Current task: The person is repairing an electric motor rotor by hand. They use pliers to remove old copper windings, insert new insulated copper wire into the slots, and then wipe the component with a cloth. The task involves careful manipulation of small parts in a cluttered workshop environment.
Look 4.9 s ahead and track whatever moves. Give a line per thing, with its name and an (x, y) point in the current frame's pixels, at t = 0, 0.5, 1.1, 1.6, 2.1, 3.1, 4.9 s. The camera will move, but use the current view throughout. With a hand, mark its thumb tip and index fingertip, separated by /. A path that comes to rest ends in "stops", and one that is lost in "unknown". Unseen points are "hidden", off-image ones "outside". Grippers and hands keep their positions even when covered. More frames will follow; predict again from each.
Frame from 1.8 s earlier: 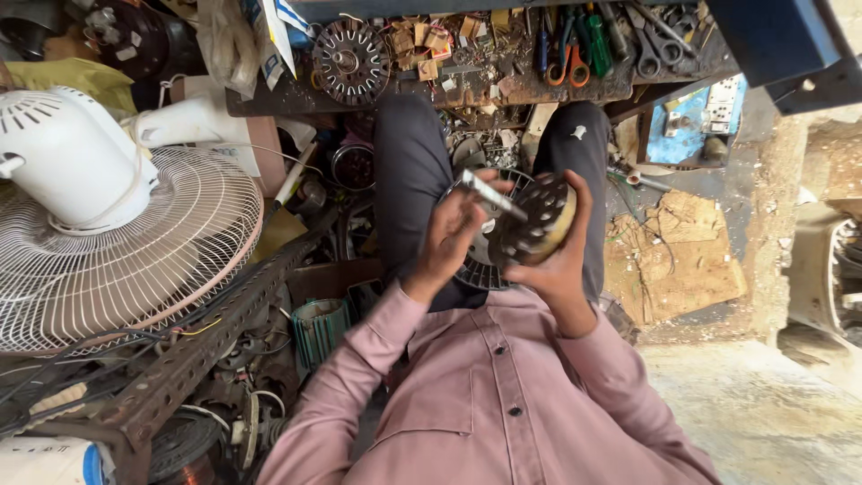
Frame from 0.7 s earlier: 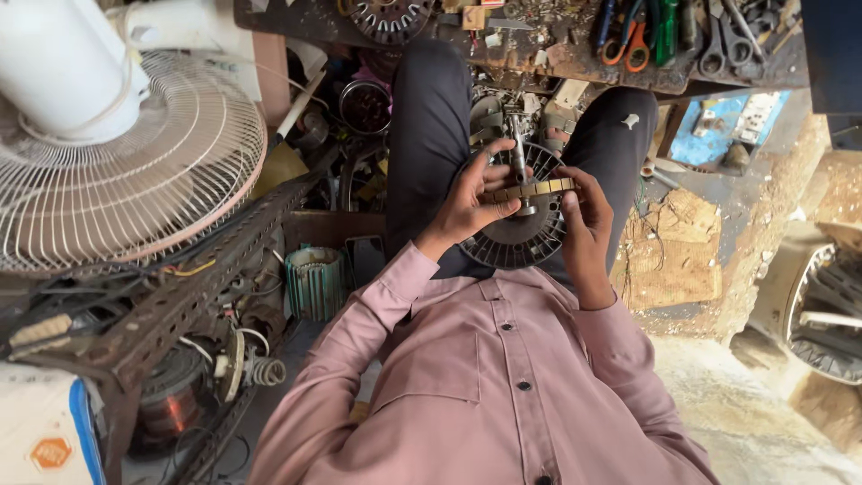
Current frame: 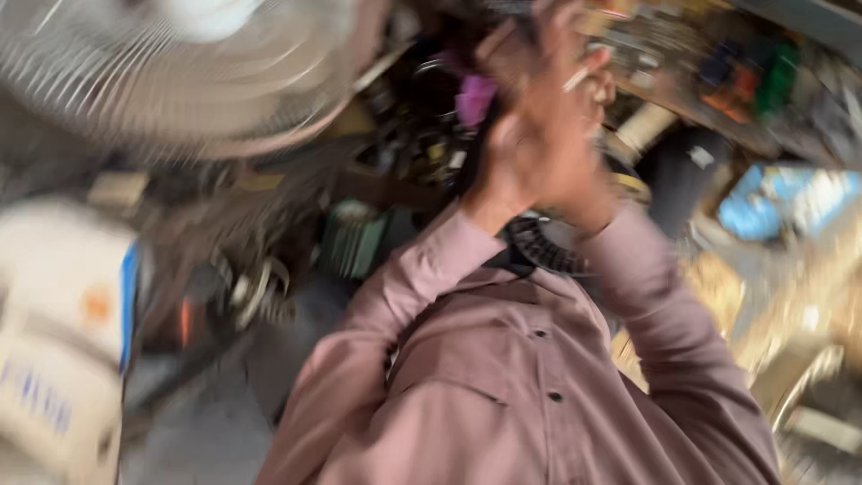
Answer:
clear plastic bag: hidden (92, 477) (67, 429) (43, 404) (96, 435) (34, 432) hidden
left hand: (537, 120)/(568, 81) (304, 164)/(267, 133) outside outside outside outside outside
right hand: (531, 108)/(559, 22) (410, 214)/(387, 186) outside outside outside outside (440, 191)/(429, 174)

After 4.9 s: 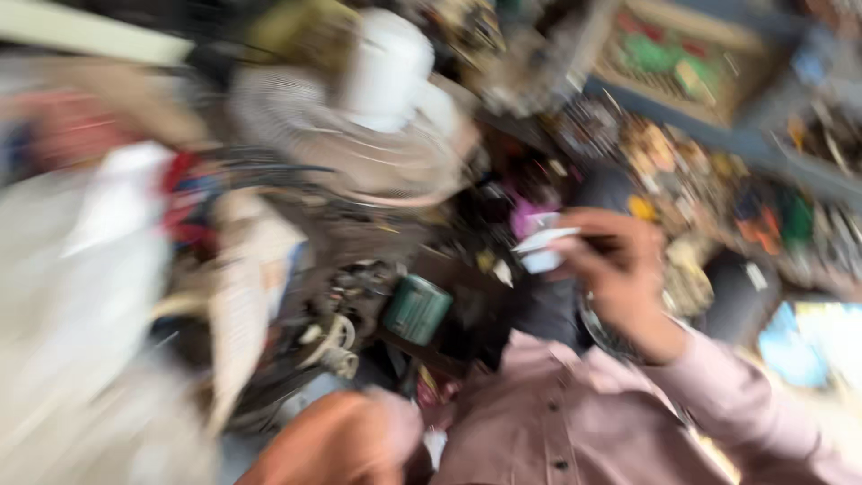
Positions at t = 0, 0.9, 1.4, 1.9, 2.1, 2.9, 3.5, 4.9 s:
round slotted motor core with steel shaft: (686, 283) (639, 329) (659, 331) stops
bunch of white insulation paper pieces: (541, 248) (640, 379) stops
small white insulation paper strip: hidden hidden (680, 409) (633, 408) (633, 408) (628, 369) (665, 338) hidden
left hand: (355, 481)/outside (679, 319)/(667, 317) (638, 374)/(628, 375) (638, 411)/(631, 402) (632, 412)/(633, 401) (612, 372)/(603, 373) (645, 331)/(664, 294) (622, 383)/(619, 381)
right hand: (564, 245)/(557, 230) (646, 387)/(653, 376) (682, 415)/(690, 411) (627, 416)/(633, 408) (622, 417)/(626, 418) (623, 383)/(637, 375) (656, 336)/(670, 344) (668, 379)/(679, 379)

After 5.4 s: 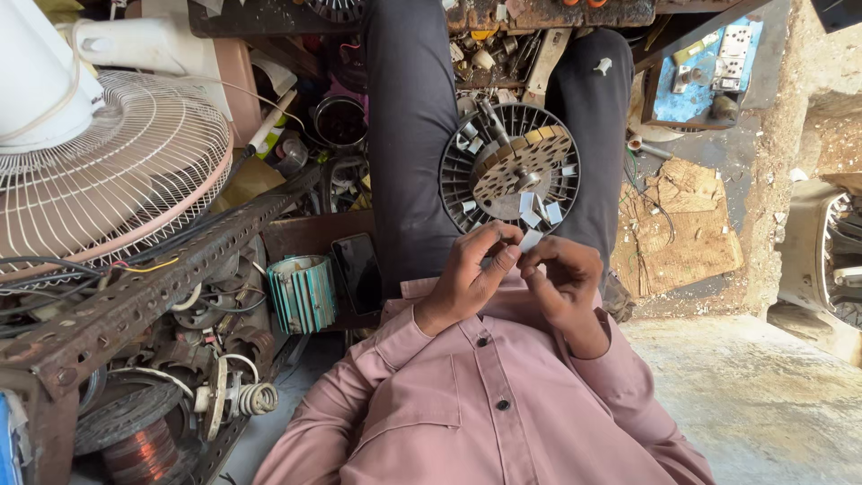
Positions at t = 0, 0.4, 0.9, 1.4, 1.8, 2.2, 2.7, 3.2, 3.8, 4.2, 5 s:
round slotted motor core with steel shaft: (521, 164) (521, 164) (521, 164) (521, 164) (527, 158) (531, 159) (551, 175) (547, 176) (522, 172) stops
small white insulation paper strip: (529, 241) (520, 247) (512, 247) (518, 226) hidden hidden hidden hidden hidden hidden hidden
small white insulation paper strip: hidden hidden hidden hidden hidden hidden hidden hidden hidden (559, 241) (523, 259)
left hand: (516, 248)/(517, 239) (513, 250)/(512, 241) (506, 252)/(500, 246) (504, 218)/(506, 214) (480, 198)/(508, 149) (526, 178)/(513, 151) (544, 208)/(525, 184) (534, 199)/(511, 186) (510, 183)/(500, 177) (520, 253)/(510, 245) (516, 257)/(518, 249)
right hand: (529, 265)/(529, 265) (523, 253)/(529, 254) (521, 252)/(518, 248) (521, 224)/(530, 208) (527, 170)/(542, 168) (540, 168)/(536, 162) (549, 181)/(574, 149) (558, 204)/(592, 151) (553, 236)/(561, 215) (563, 245)/(570, 235) (530, 257)/(523, 259)

